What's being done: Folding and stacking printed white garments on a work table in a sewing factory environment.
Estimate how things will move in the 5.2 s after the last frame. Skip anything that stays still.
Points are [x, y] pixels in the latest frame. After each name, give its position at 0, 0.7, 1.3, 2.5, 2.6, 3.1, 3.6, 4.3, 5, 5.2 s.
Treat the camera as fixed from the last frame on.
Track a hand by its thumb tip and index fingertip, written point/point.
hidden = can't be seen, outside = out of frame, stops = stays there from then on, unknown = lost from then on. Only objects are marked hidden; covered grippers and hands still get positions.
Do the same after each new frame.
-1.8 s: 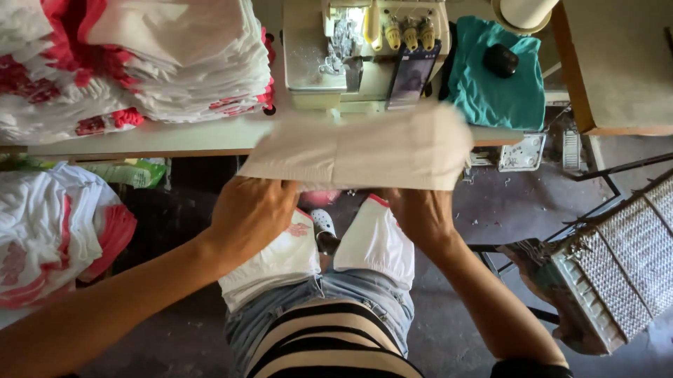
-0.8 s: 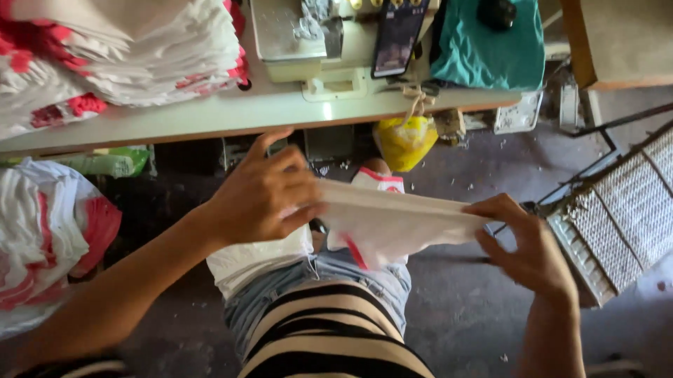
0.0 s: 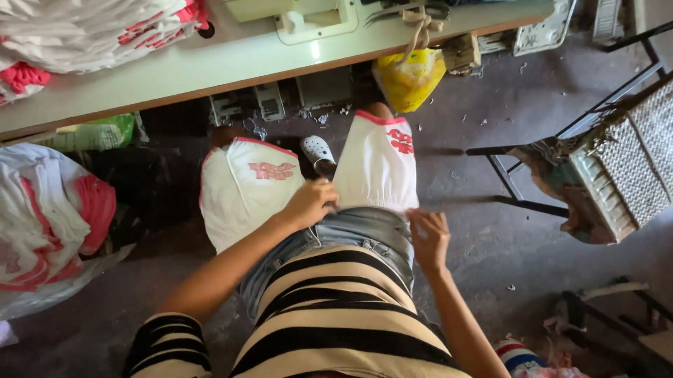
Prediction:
white garment with red trim and print: [376, 166] [352, 221] stops
white garment with red trim and print: [250, 191] [250, 191] [250, 191] [245, 189] [231, 185] [313, 167] [284, 122] [336, 202] [400, 200] [439, 142]
left hand: [333, 207]/[332, 205] [392, 216]/[404, 213] [370, 228]/[377, 221] [231, 217]/[226, 213] [221, 216]/[201, 199] [233, 160]/[260, 158] [258, 196]/[240, 194] [309, 204]/[288, 200] [360, 149]/[355, 147] [373, 135]/[369, 128]
right hand: [417, 218]/[409, 213] [368, 144]/[366, 126] [345, 145]/[356, 118] [244, 209]/[244, 203] [234, 200]/[231, 191] [306, 170]/[301, 158] [374, 171]/[363, 138] [418, 161]/[409, 174] [489, 158]/[491, 154] [496, 149]/[507, 143]

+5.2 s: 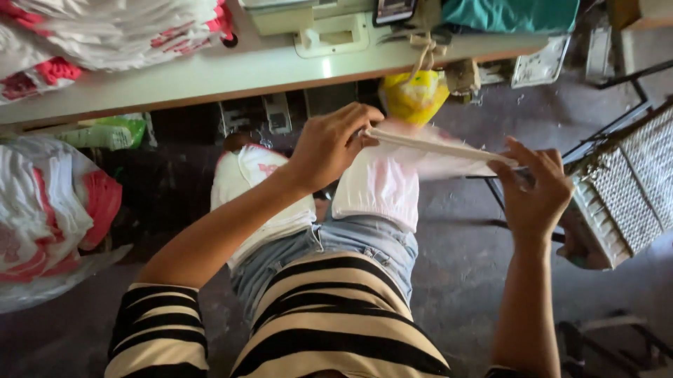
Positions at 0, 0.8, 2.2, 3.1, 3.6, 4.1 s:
white garment with red trim and print: [436, 152] [380, 176] [374, 189] stops
white garment with red trim and print: [258, 194] [258, 194] [258, 194] [244, 203] [239, 165] [284, 279]
left hand: [376, 141]/[373, 133] [341, 221]/[337, 215] [262, 251]/[254, 237] [242, 230]/[242, 229] [215, 169]/[219, 152] [229, 163]/[225, 176]
right hand: [488, 161]/[499, 154] [415, 203]/[404, 193] [285, 214]/[267, 197] [261, 226]/[255, 222] [281, 151]/[280, 139] [354, 253]/[326, 231]

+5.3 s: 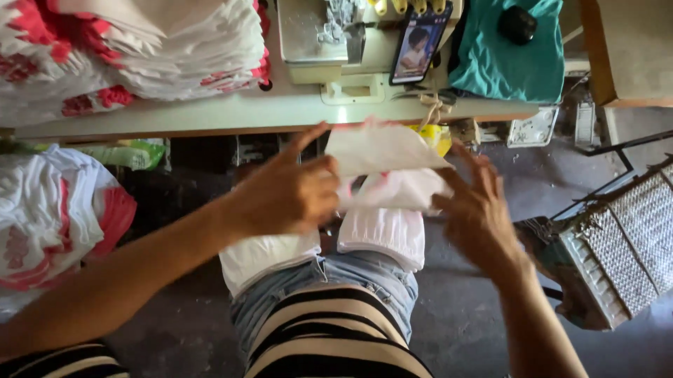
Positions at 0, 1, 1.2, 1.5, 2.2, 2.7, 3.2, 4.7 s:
white garment with red trim and print: [384, 168] [390, 203] stops
white garment with red trim and print: [268, 257] [268, 257] [268, 257] [268, 257] [254, 211] [296, 205] [333, 130] [421, 223]
left hand: [334, 206]/[322, 207] [348, 241]/[346, 240] [338, 250]/[340, 242] [272, 270]/[264, 260] [237, 243]/[229, 233] [265, 177]/[278, 175] [281, 210]/[263, 205] [395, 174]/[396, 171]
right hand: [463, 208]/[443, 212] [427, 256]/[420, 254] [424, 271]/[411, 254] [363, 223]/[347, 213] [255, 230]/[253, 221] [309, 206]/[306, 198] [371, 185]/[363, 148] [495, 197]/[504, 197]

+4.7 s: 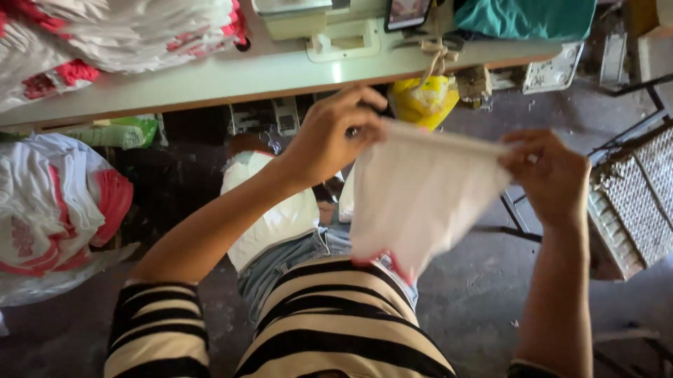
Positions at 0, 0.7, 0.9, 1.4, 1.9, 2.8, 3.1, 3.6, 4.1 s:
white garment with red trim and print: [415, 197] [389, 165] [386, 165] [377, 193] stops
white garment with red trim and print: [271, 220] [271, 220] [271, 220] [271, 220] [271, 220] [256, 202] [253, 204] [249, 199] [288, 202]
left hand: [384, 144]/[384, 141] [346, 210]/[348, 209] [344, 213]/[346, 211] [393, 201]/[389, 183] [396, 216]/[400, 195] [267, 247]/[263, 242] [263, 241]/[261, 242] [228, 218]/[211, 206] [220, 192]/[236, 181]
right hand: [502, 160]/[513, 159] [423, 233]/[413, 221] [428, 233]/[414, 223] [400, 152]/[389, 141] [357, 149]/[370, 126] [280, 242]/[272, 235] [267, 244]/[268, 235] [236, 198]/[231, 187] [301, 190]/[303, 178]

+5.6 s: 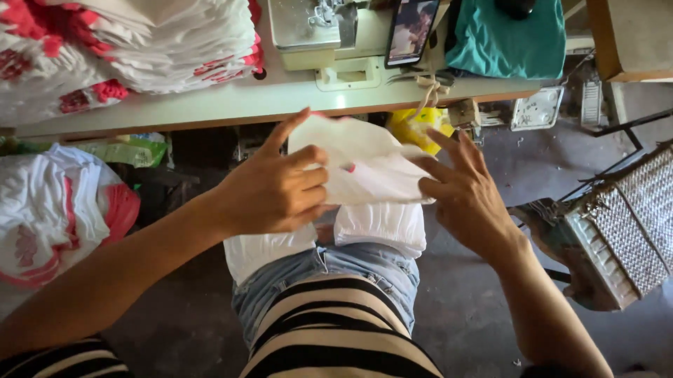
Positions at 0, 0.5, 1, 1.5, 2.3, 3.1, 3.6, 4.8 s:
white garment with red trim and print: [357, 163] [404, 218] [384, 188] [379, 197] stops
bunch of white garments with red trim: [44, 215] [44, 215] [44, 215] [44, 215] [44, 215] [41, 216] [101, 181] [262, 224]
left hand: [323, 200]/[313, 199] [376, 157]/[367, 159] [340, 224]/[341, 224] [378, 246]/[380, 240] [242, 203]/[236, 196] outside [69, 214]/[84, 179] [233, 206]/[228, 193]
right hand: [451, 185]/[439, 198] [482, 184]/[489, 183] [423, 238]/[419, 237] [416, 206]/[400, 197] [354, 178]/[356, 160] [342, 159]/[337, 150] [223, 209]/[214, 163] [275, 187]/[275, 175]

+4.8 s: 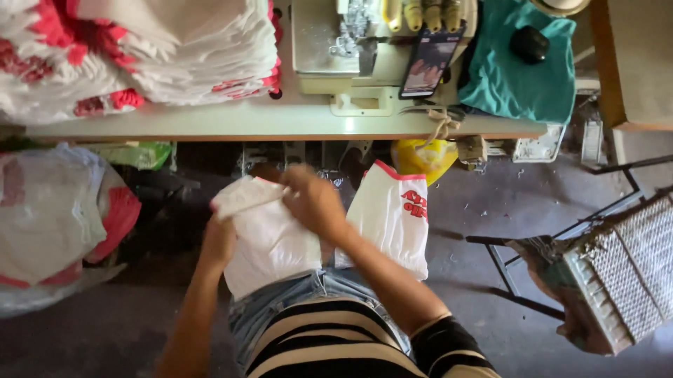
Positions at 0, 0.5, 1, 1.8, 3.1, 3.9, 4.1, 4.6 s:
white garment with red trim and print: [254, 205] [291, 285] [363, 123] [396, 185] [396, 206] stops
left hand: [239, 215]/[235, 200] [252, 179]/[254, 189] [288, 192]/[263, 182] [348, 221]/[321, 236] [348, 249]/[352, 246] [403, 267]/[403, 252] [398, 278]/[413, 274] [402, 281]/[421, 282]
right hand: [284, 200]/[285, 188] [387, 283]/[367, 271] [382, 202]/[389, 175] [487, 231]/[461, 239] [422, 268]/[423, 262] [442, 250]/[425, 234] [396, 200]/[391, 186] [380, 187]/[385, 171]

